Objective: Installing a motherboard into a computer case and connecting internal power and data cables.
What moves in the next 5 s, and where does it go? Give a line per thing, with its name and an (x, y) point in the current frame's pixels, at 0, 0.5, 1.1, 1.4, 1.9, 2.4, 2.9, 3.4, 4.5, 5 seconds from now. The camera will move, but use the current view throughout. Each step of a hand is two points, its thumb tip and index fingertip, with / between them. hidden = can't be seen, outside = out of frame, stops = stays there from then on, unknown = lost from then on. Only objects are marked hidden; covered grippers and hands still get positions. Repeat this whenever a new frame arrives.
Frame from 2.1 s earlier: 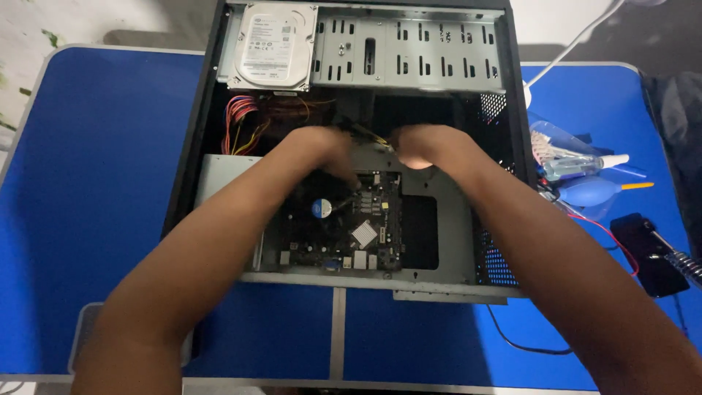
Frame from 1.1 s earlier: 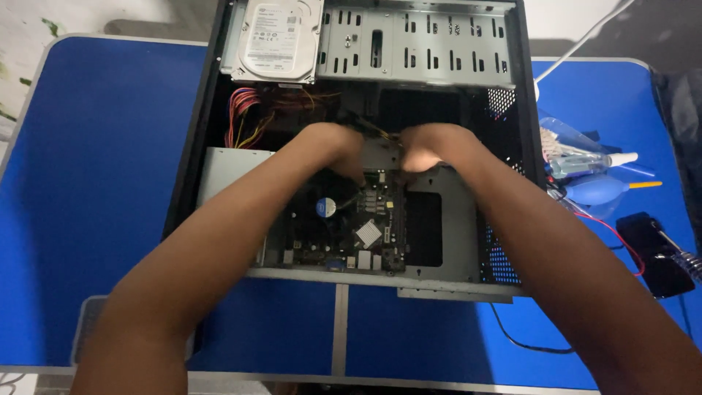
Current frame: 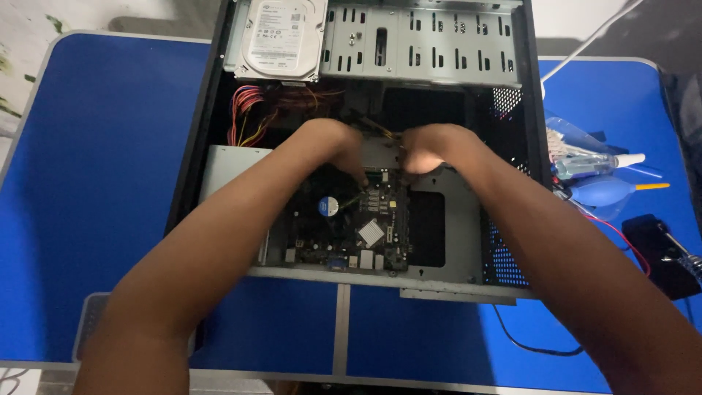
black screwdriver with silver cap: hidden hidden hidden hidden (434, 147) (412, 176) (403, 170) (399, 178) hidden hidden
left hand: (365, 176)/(348, 161) (360, 180)/(333, 162) (363, 174)/(338, 160) (364, 171)/(343, 158) (352, 173)/(334, 155) (335, 171)/(328, 159) (339, 174)/(326, 159) (339, 180)/(333, 165) (348, 189)/(334, 165) (349, 193)/(335, 165)
right hand: (395, 176)/(411, 167) (388, 204)/(404, 177) (389, 193)/(406, 179) (387, 190)/(406, 180) (357, 213)/(373, 192) (330, 248)/(330, 183) (330, 242)/(334, 191) (331, 253)/(333, 200) (409, 163)/(416, 158) (408, 179)/(413, 169)

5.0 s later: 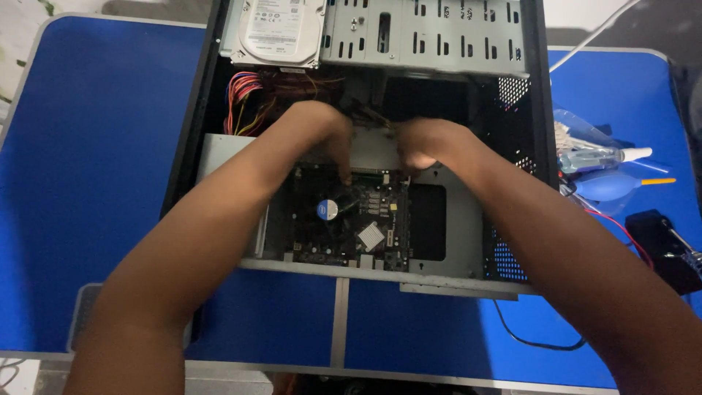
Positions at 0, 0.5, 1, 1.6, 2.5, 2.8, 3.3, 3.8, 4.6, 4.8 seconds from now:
left hand: (350, 184)/(336, 156) (350, 185)/(336, 155) (353, 186)/(347, 159) (389, 172)/(381, 163) (374, 182)/(367, 165) (372, 180)/(366, 166) (365, 176)/(352, 161) (342, 189)/(321, 157) (341, 193)/(314, 167) (339, 188)/(314, 169)
right hand: (411, 171)/(416, 161) (410, 168)/(413, 158) (415, 172)/(411, 154) (419, 166)/(419, 162) (420, 159)/(420, 151) (415, 161)/(419, 161) (412, 156)/(410, 158) (383, 179)/(394, 176) (411, 187)/(421, 166) (406, 188)/(416, 169)

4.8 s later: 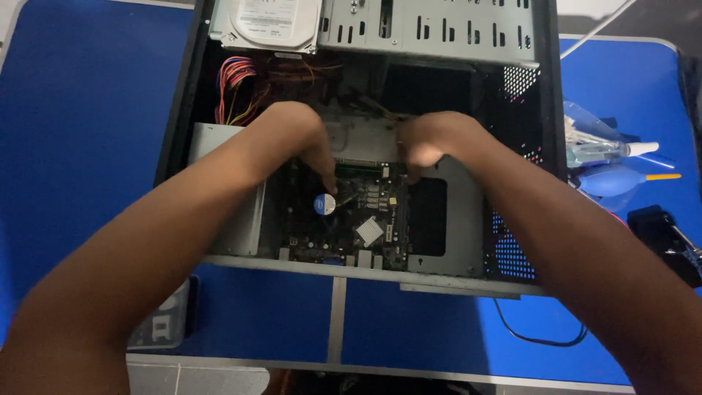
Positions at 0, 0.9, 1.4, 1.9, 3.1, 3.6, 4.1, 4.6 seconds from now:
black screwdriver with silver cap: hidden hidden hidden (475, 150) (393, 116) (393, 123) (400, 125) (410, 144)
left hand: (335, 182)/(310, 160) (357, 190)/(337, 154) (359, 176)/(350, 154) (357, 127)/(363, 139) (381, 122)/(387, 123) (381, 121)/(389, 120) (391, 132)/(398, 129) (390, 152)/(395, 146)
right hand: (405, 182)/(415, 161) (409, 180)/(418, 162) (396, 154)/(410, 150) (406, 94)/(408, 110) (401, 114)/(396, 118) (404, 121)/(403, 124) (406, 131)/(408, 136) (411, 147)/(426, 149)

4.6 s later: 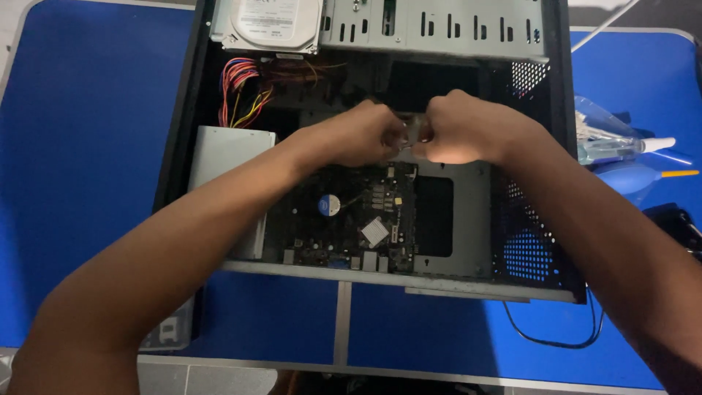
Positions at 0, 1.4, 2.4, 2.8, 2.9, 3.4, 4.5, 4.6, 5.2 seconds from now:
black screwdriver with silver cap: (415, 143) (424, 159) stops
left hand: (394, 151)/(400, 145) (394, 178)/(389, 164) (395, 175)/(385, 169) (387, 170)/(380, 169) (385, 169)/(379, 168) (392, 172)/(384, 168) (395, 167)/(387, 171) (394, 168)/(387, 172) (389, 171)/(390, 161)
right hand: (416, 146)/(431, 148) (446, 158)/(448, 159) (440, 153)/(448, 152) (441, 153)/(448, 154) (439, 154)/(448, 155) (435, 152)/(441, 146) (438, 152)/(445, 149) stops

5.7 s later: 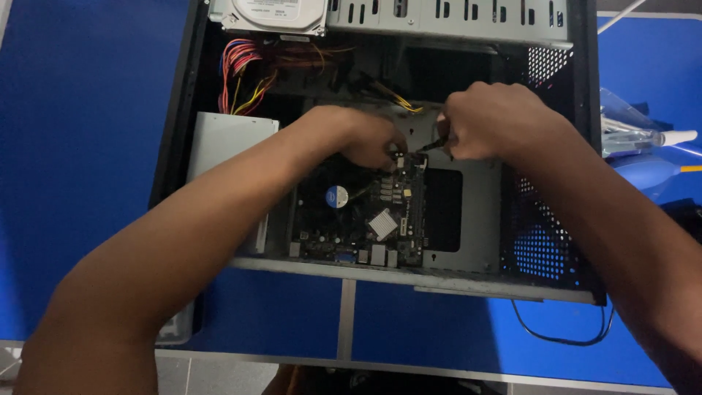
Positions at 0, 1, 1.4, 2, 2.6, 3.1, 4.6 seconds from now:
black screwdriver with silver cap: (434, 145) (427, 146) (423, 147) (416, 143) (420, 144) (417, 148) (431, 136)
left hand: (397, 164)/(399, 149) (404, 157)/(403, 154) (416, 153)/(417, 145) (419, 163)/(425, 154) (389, 173)/(399, 158) (389, 172)/(401, 156) (419, 154)/(403, 146)
right hand: (451, 143)/(463, 142) (417, 138)/(437, 153) (440, 146)/(446, 144) (399, 135)/(441, 140) (419, 129)/(463, 138) (418, 134)/(467, 147) (426, 160)/(422, 138)

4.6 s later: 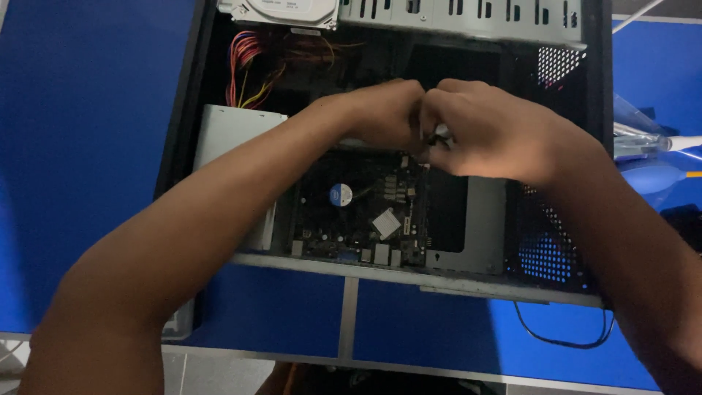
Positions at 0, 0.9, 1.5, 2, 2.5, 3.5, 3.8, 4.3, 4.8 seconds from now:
black screwdriver with silver cap: (439, 135) (442, 122) (443, 123) (441, 121) (439, 124) (431, 133) (442, 139) (447, 137) (447, 134)
left hand: (425, 153)/(410, 145) (430, 143)/(428, 141) (429, 149)/(432, 138) (432, 149)/(430, 142) (430, 154)/(436, 138) (430, 156)/(452, 129) (430, 148)/(448, 133) (431, 145)/(446, 134) (430, 143)/(450, 129)
right hand: (433, 159)/(429, 137) (423, 125)/(451, 131) (422, 118)/(465, 125) (426, 131)/(447, 131) (421, 117)/(459, 124) (429, 120)/(444, 116) (432, 138)/(451, 127) (438, 135)/(450, 123) (443, 132)/(446, 111)

